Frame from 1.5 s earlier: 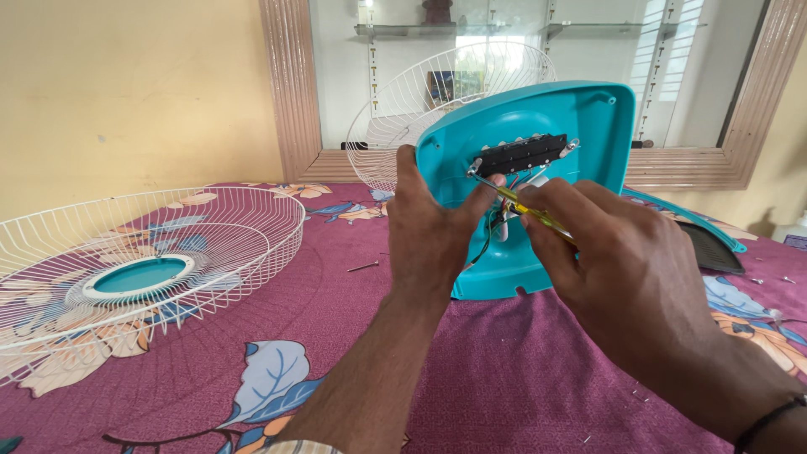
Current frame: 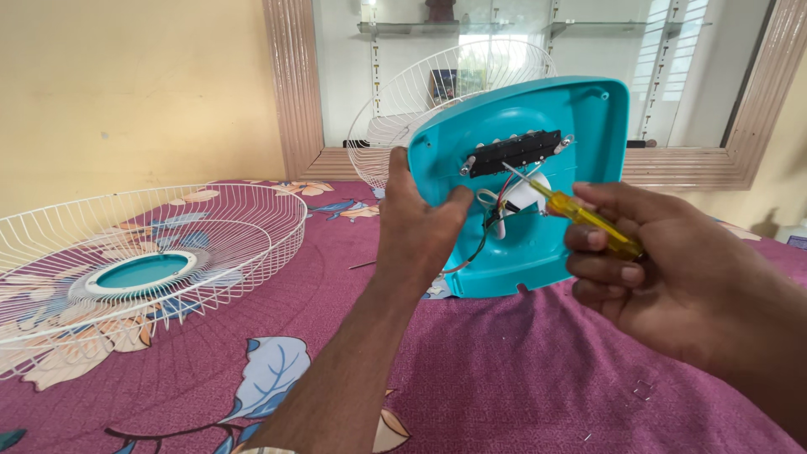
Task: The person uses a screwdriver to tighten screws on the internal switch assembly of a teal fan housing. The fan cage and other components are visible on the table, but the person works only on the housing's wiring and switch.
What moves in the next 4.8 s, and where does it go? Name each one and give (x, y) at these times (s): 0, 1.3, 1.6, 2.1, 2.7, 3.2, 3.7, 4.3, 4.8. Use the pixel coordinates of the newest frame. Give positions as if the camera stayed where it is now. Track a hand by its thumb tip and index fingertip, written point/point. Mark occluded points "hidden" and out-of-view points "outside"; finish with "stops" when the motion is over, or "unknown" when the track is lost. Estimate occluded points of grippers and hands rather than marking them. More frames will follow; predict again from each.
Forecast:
yellow-handled screwdriver: (571, 211) (533, 201) (532, 200) (516, 206) (524, 214) (539, 224) (547, 200) (534, 202) (521, 207)
left hand: (462, 190)/(437, 160) (417, 105)/(458, 114) (418, 107)/(459, 118) (425, 112)/(452, 120) (429, 107)/(460, 130) (424, 105)/(455, 132) stops
right hand: (588, 191)/(585, 213) (533, 217)/(527, 185) (523, 213)/(520, 183) (506, 217)/(517, 208) (546, 204)/(559, 226) (557, 209)/(555, 230) (546, 219)/(532, 180) (531, 215)/(517, 180) (514, 218)/(512, 190)

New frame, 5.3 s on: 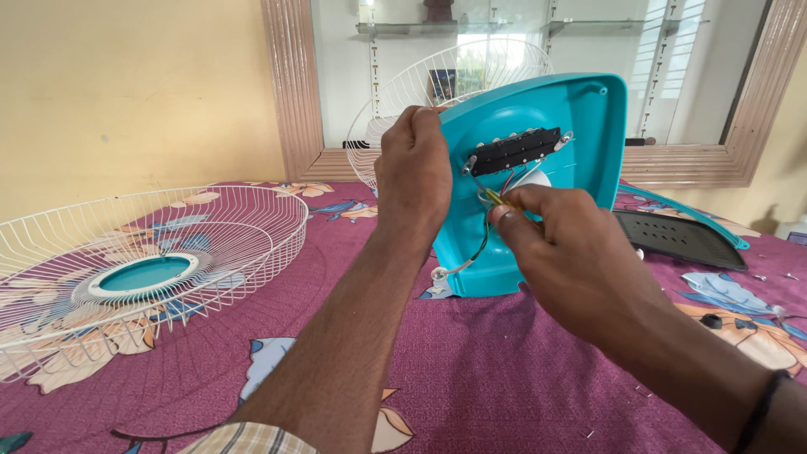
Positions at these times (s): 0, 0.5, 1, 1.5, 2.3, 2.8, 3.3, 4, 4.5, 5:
yellow-handled screwdriver: (502, 204) (499, 214) (512, 217) (570, 191) (542, 199) (537, 200) (531, 196) (503, 199) (498, 211) (553, 204)
left hand: (425, 109)/(451, 121) (425, 111)/(451, 128) (424, 110)/(456, 122) (413, 116)/(441, 144) (437, 110)/(446, 154) (432, 107)/(442, 153) (431, 108)/(447, 153) (428, 107)/(448, 133) (432, 103)/(451, 139) (433, 104)/(443, 147)
right hand: (498, 214)/(497, 230) (510, 193)/(487, 211) (531, 206)/(499, 221) (572, 205)/(579, 197) (538, 212)/(532, 182) (531, 216)/(523, 188) (523, 207)/(517, 177) (509, 204)/(502, 194) (507, 192)/(465, 198) (558, 182)/(518, 202)

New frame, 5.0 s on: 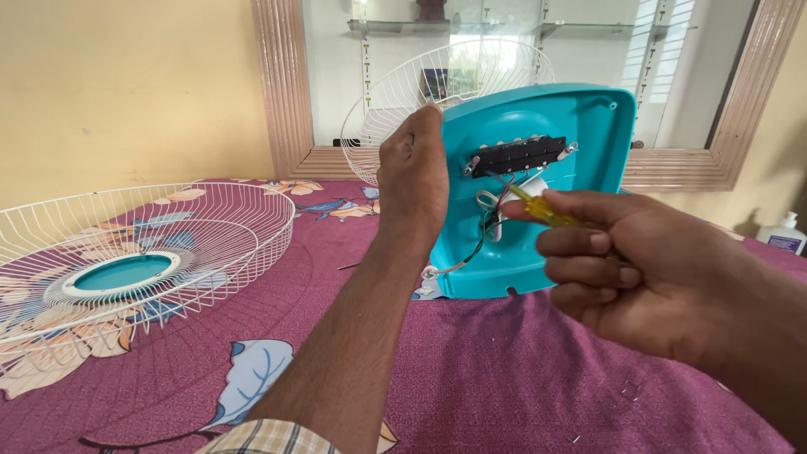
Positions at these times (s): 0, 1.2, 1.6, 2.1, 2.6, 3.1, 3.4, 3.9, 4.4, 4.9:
yellow-handled screwdriver: (550, 214) (529, 204) (529, 202) (504, 195) (512, 202) (504, 202) (488, 222) (547, 187) (538, 199) (529, 204)
left hand: (431, 111)/(440, 154) (425, 113)/(437, 154) (425, 113)/(435, 157) (424, 109)/(444, 132) (424, 109)/(444, 128) (423, 109)/(445, 132) (448, 105)/(461, 130) (433, 97)/(443, 134) (424, 108)/(440, 148) (425, 106)/(440, 152)
right hand: (555, 193)/(515, 211) (525, 221)/(513, 189) (532, 218)/(514, 186) (519, 217)/(503, 190) (519, 212)/(503, 190) (516, 209)/(491, 191) (492, 201)/(486, 212) (569, 174)/(534, 186) (536, 219)/(520, 173) (530, 224)/(511, 186)

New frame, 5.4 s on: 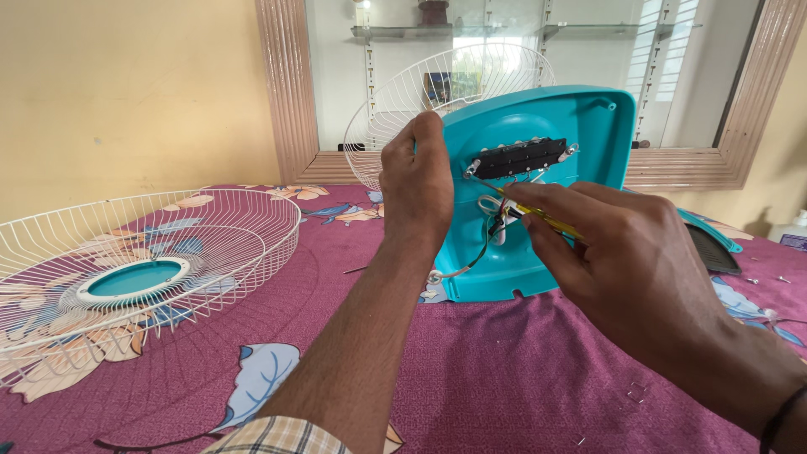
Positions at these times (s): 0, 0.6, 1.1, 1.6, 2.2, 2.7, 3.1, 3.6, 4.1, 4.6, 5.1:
yellow-handled screwdriver: (530, 211) (510, 195) (527, 198) (512, 202) (515, 216) (547, 197) (538, 203) (527, 201) (523, 202) (524, 201) (509, 203)
left hand: (426, 117)/(444, 162) (430, 113)/(450, 149) (441, 107)/(458, 138) (438, 108)/(457, 138) (428, 112)/(446, 149) stops
right hand: (530, 230)/(513, 194) (531, 222)/(508, 188) (523, 208)/(509, 188) (507, 205)/(496, 201) (528, 197)/(534, 217) (534, 207)/(522, 179) (532, 216)/(521, 191) (522, 217)/(508, 188) (515, 212)/(512, 198) (518, 212)/(516, 205) (509, 204)/(496, 210)

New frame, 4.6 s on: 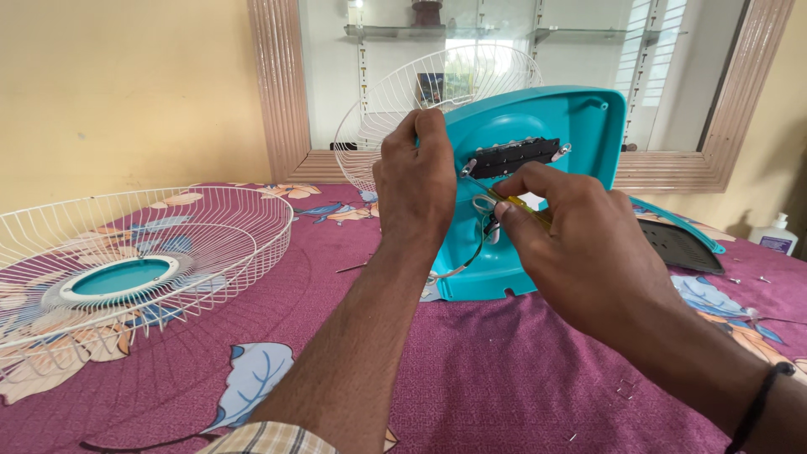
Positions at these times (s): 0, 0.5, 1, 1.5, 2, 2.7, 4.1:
teal fan base housing: (518, 190) (518, 191) (507, 189) (501, 189) (505, 191) (497, 188) (493, 186)
yellow-handled screwdriver: (516, 203) (501, 206) (540, 210) (631, 273) (592, 249) (584, 250) (592, 255)
left hand: (425, 110)/(445, 146) (425, 110)/(443, 148) (409, 114)/(431, 154) (410, 173)/(420, 196) (506, 220)/(365, 200) (492, 214)/(359, 195) (499, 216)/(441, 194)
right hand: (510, 214)/(508, 207) (501, 207)/(488, 212) (562, 217)/(547, 230) (646, 289)/(639, 283) (600, 263)/(586, 256) (579, 261)/(594, 250) (594, 273)/(592, 246)

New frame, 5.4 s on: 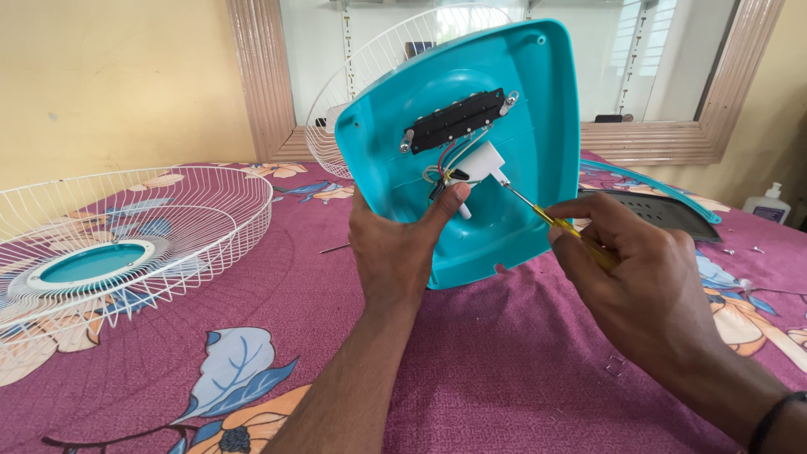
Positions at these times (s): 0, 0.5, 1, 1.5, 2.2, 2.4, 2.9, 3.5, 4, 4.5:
yellow-handled screwdriver: (562, 228) (552, 220) (561, 228) (569, 226) (557, 212) (568, 214) (562, 221) (563, 219) (549, 218) (538, 224)
right hand: (553, 236)/(559, 219) (573, 230)/(553, 230) (582, 216)/(549, 227) (570, 245)/(569, 213) (557, 225)/(557, 197) (566, 223)/(570, 200) (561, 234)/(563, 207) (559, 233)/(560, 205) (551, 223)/(556, 213) (564, 220)/(562, 236)

